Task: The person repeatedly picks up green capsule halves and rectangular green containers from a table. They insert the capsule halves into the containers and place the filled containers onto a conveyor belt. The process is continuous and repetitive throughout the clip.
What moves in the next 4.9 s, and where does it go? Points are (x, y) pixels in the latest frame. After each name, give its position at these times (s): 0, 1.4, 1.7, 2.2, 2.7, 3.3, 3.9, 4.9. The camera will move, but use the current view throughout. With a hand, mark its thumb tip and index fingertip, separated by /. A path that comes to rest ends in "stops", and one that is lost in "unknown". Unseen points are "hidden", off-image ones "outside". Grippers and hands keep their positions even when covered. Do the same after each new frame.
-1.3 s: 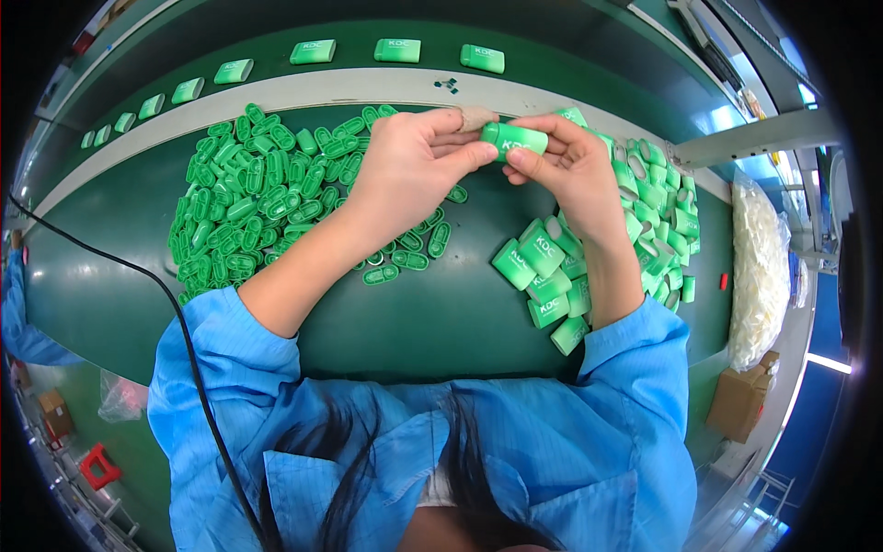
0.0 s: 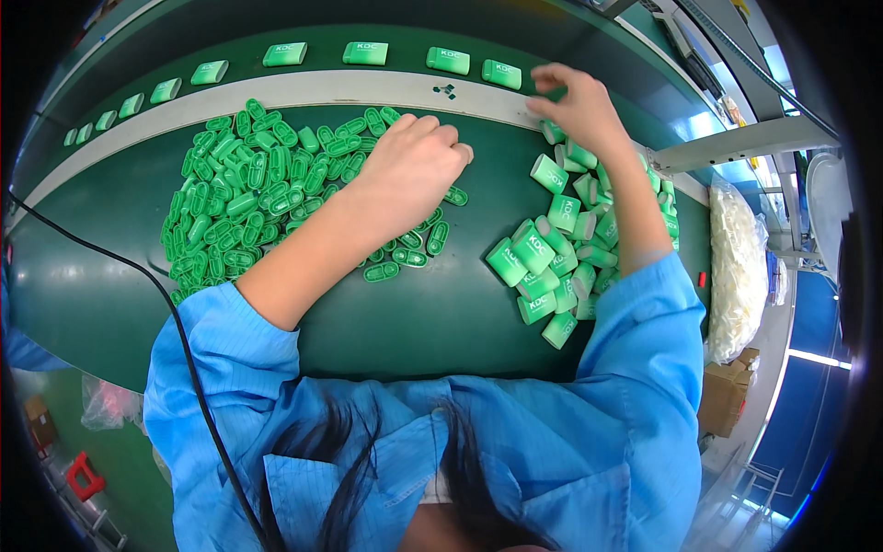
green KDC container: hidden (520, 140) (508, 148) (518, 77) (500, 75) stops
green KDC container: hidden hidden hidden (562, 131) (536, 141) (514, 148) (509, 152) (465, 67)
left hand: (437, 164)/(460, 151) (484, 148)/(490, 110) (479, 155)/(490, 106) (451, 202)/(468, 181) (489, 166)/(496, 142) (485, 148)/(487, 123) (481, 161)/(480, 131) (452, 177)/(456, 155)
right hand: (535, 107)/(539, 75) (513, 156)/(513, 128) (505, 163)/(517, 132) (534, 77)/(540, 64) (540, 155)/(541, 123) (504, 156)/(498, 144) (502, 162)/(508, 141) (573, 167)/(591, 150)

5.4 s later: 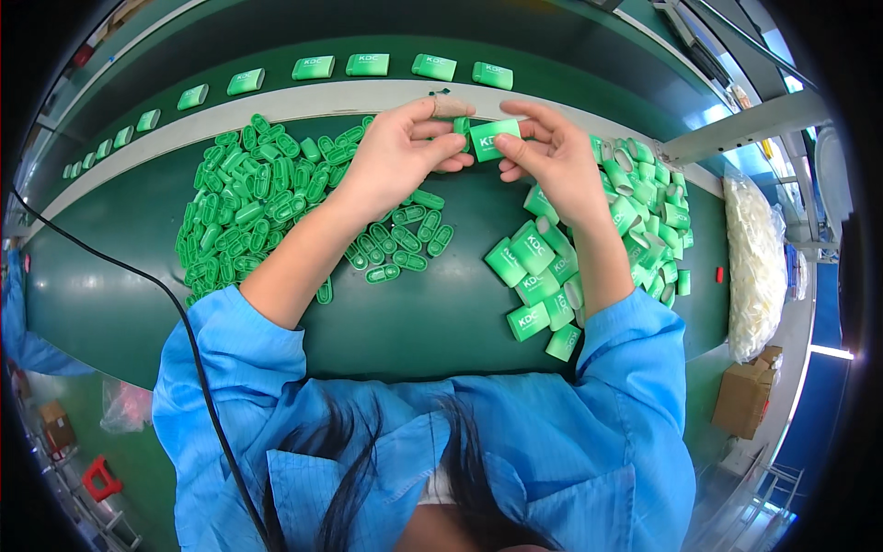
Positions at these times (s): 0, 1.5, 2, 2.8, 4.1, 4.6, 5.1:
green KDC container: (495, 139) (477, 77) (444, 69) stops
green KDC container: (541, 203) (541, 203) (541, 199) (497, 145) (525, 81) (509, 81) (509, 81)
green KDC container: hidden hidden hidden hidden (566, 155) (526, 166) (494, 146)
green oval cap: hidden hidden (466, 157) (466, 133) hidden hidden hidden
green oval cap: hidden hidden hidden hidden (406, 121) (448, 134) (461, 127)
left hand: (468, 141)/(468, 107) (437, 133)/(443, 84) (452, 170)/(461, 145) (467, 143)/(471, 127) (404, 127)/(396, 112) (453, 133)/(458, 110) (464, 137)/(469, 125)
right hand: (500, 138)/(502, 122) (501, 85)/(507, 76) (543, 189)/(542, 159) (484, 157)/(486, 149) (533, 81)/(548, 76) (527, 177)/(517, 140) (489, 155)/(491, 143)

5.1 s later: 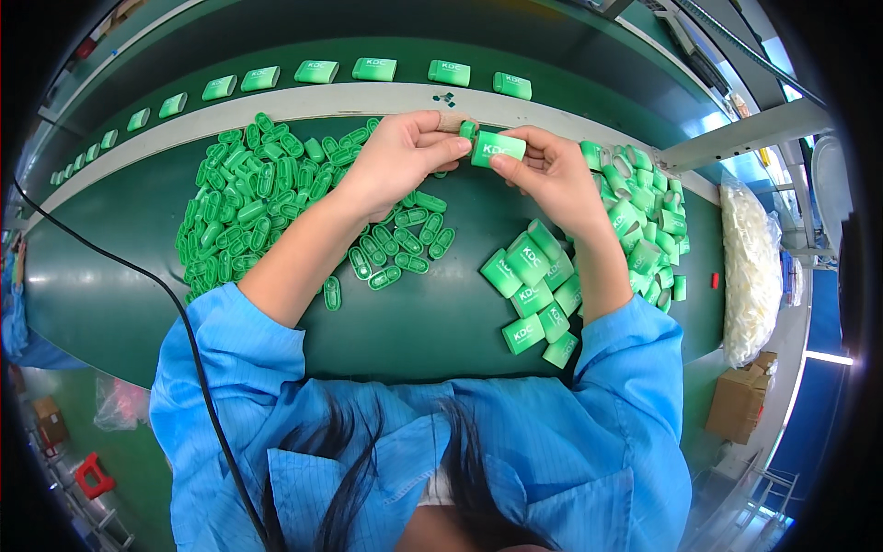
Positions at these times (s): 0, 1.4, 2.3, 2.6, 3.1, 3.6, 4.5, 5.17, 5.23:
green KDC container: (498, 150) (534, 88) (512, 87) stops
green KDC container: hidden (545, 238) (513, 161) (497, 144) (505, 152) (502, 149) (496, 118) (491, 77) (491, 77)
green KDC container: (527, 261) (527, 261) (527, 261) (527, 261) (527, 261) (527, 261) (527, 261) (525, 251) (527, 236)
green oval cap: hidden (454, 161) (454, 161) (454, 161) (454, 161) (454, 161) (454, 161) (474, 170) (479, 173)
left hand: (469, 141)/(474, 130) (372, 133)/(395, 109) (469, 151)/(474, 136) (465, 140)/(470, 124) (473, 153)/(476, 131) (474, 162)/(473, 131) (448, 140)/(454, 105) (469, 181)/(471, 158) (474, 184)/(475, 162)
right hand: (493, 159)/(495, 147) (533, 88)/(539, 87) (506, 177)/(511, 148) (489, 157)/(488, 145) (493, 166)/(490, 153) (493, 167)/(497, 143) (492, 131)/(501, 118) (528, 251)/(534, 219) (525, 235)/(537, 210)

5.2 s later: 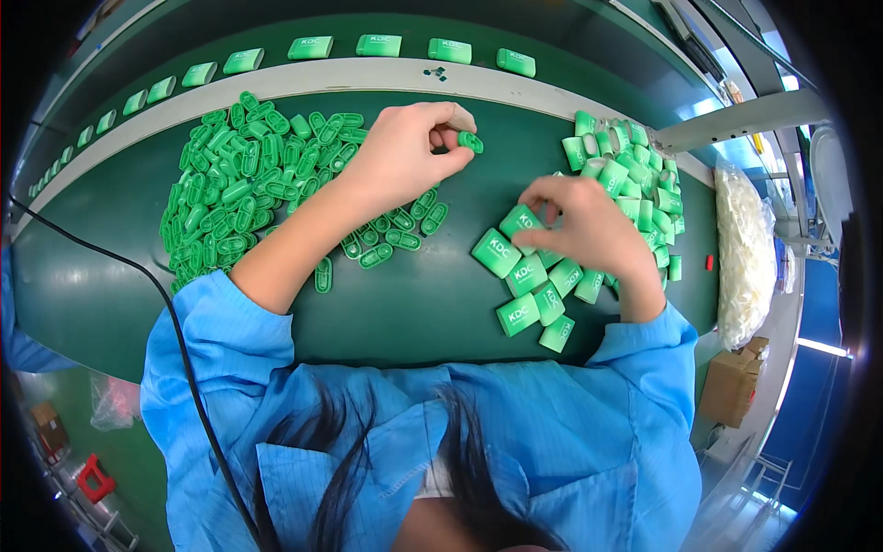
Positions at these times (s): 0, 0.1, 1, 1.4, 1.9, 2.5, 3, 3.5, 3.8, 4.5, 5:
green KDC container: (523, 226) (525, 211) (500, 124) (486, 115) (489, 65) (396, 38) stops
green KDC container: hidden hidden hidden hidden (511, 141) (517, 144) (496, 118) (498, 120) (489, 123) (506, 68) (499, 55)
green oval cap: (470, 142) (476, 146) (471, 117) (462, 112) hidden hidden hidden hidden hidden hidden hidden
green oval cap: hidden hidden hidden hidden hidden (431, 119) (462, 107) (472, 115) (472, 119) hidden hidden
left hand: (464, 156)/(466, 133) (469, 159)/(470, 137) (465, 134)/(464, 109) (469, 138)/(469, 102) (435, 113)/(440, 62) (433, 131)/(440, 101) (462, 119)/(467, 100) (471, 129)/(468, 101) (468, 134)/(474, 101) (389, 94)/(416, 47) (339, 126)/(357, 100)
right hand: (524, 228)/(531, 196) (521, 211)/(534, 186) (491, 139)/(490, 115) (492, 138)/(494, 111) (505, 78)/(511, 60) (516, 145)/(535, 131) (495, 128)/(494, 105) (496, 136)/(499, 112) (491, 142)/(499, 118) (508, 75)/(512, 64) (518, 175)/(522, 157)

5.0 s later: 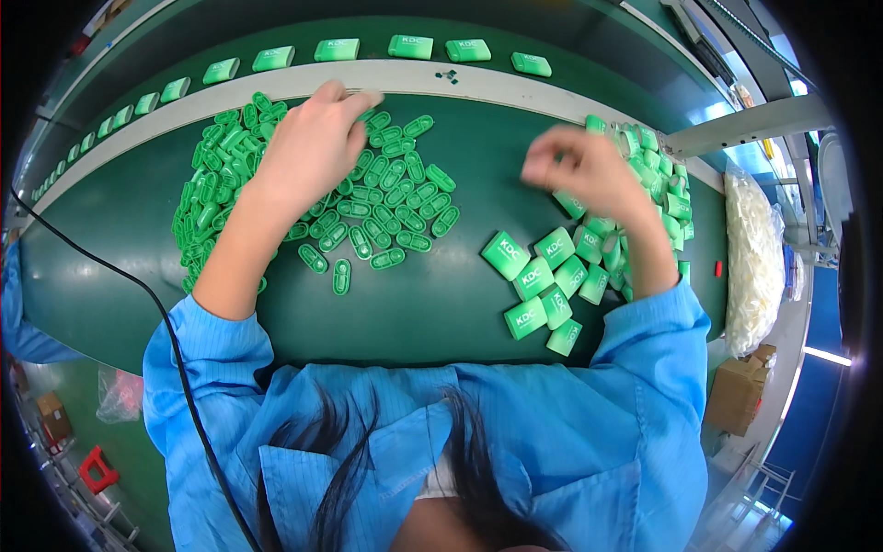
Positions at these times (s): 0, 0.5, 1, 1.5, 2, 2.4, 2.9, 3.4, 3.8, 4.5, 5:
green KDC container: (505, 254) (530, 127) (509, 124) (506, 125) (499, 132) (535, 67) (532, 55) stops
green KDC container: (533, 277) (533, 277) (533, 277) (533, 277) (533, 277) (533, 277) (533, 277) (471, 166) (467, 167) (488, 110) (497, 101)
green KDC container: (555, 247) (555, 247) (555, 247) (555, 247) (555, 247) (555, 247) (555, 247) (502, 133) stops
green KDC container: (524, 317) (524, 317) (524, 317) (524, 317) (524, 317) (524, 317) (524, 318) (509, 169) stops
green KDC container: (563, 337) (563, 337) (563, 337) (563, 337) (563, 337) (563, 337) (556, 345) (522, 207) stops
green oval cap: hidden hidden hidden hidden hidden hidden hidden hidden (443, 100) (457, 85) (463, 92)
left hand: (354, 125)/(372, 100) (478, 120)/(478, 99) (477, 128)/(475, 108) (482, 138)/(482, 108) (477, 146)/(481, 108) (364, 107)/(399, 104) (388, 131)/(409, 118) (439, 112)/(423, 99) (453, 116)/(454, 91) (459, 96)/(464, 82) (464, 108)/(461, 85)
right hand: (530, 178)/(535, 161) (516, 132)/(516, 118) (505, 133)/(499, 115) (509, 141)/(506, 115) (503, 148)/(507, 126) (538, 71)/(548, 57) (527, 348)/(521, 308) (505, 142)/(511, 119) (488, 164)/(493, 139) (491, 111)/(486, 98) (495, 109)/(493, 92)

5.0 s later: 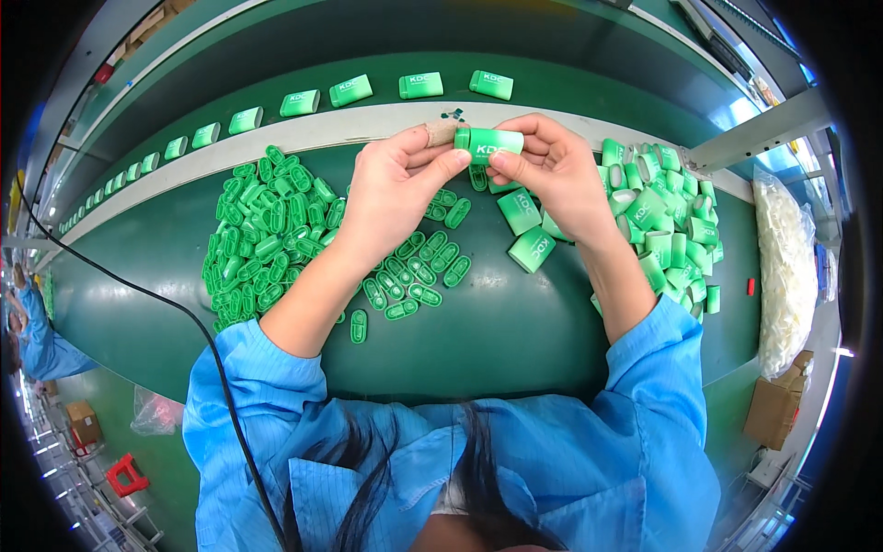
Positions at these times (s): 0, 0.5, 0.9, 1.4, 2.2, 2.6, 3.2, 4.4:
green KDC container: (497, 146) (501, 148) (493, 152) (531, 91) (500, 91) stops
green KDC container: (503, 181) (503, 181) (503, 181) (503, 181) (508, 166) (508, 172) (508, 163) (517, 98)
left hand: (464, 158)/(461, 130) (469, 159)/(467, 132) (460, 174)/(461, 124) (489, 172)/(470, 165) (481, 176)/(485, 142) (484, 168)/(484, 146) (488, 177)/(484, 146) (460, 192)/(462, 169)
right hand: (495, 155)/(493, 135) (503, 161)/(501, 135) (490, 169)/(498, 141) (534, 88)/(548, 72) (507, 185)/(510, 151) (509, 180)/(505, 161) (513, 177)/(511, 150) (516, 224)/(535, 196)

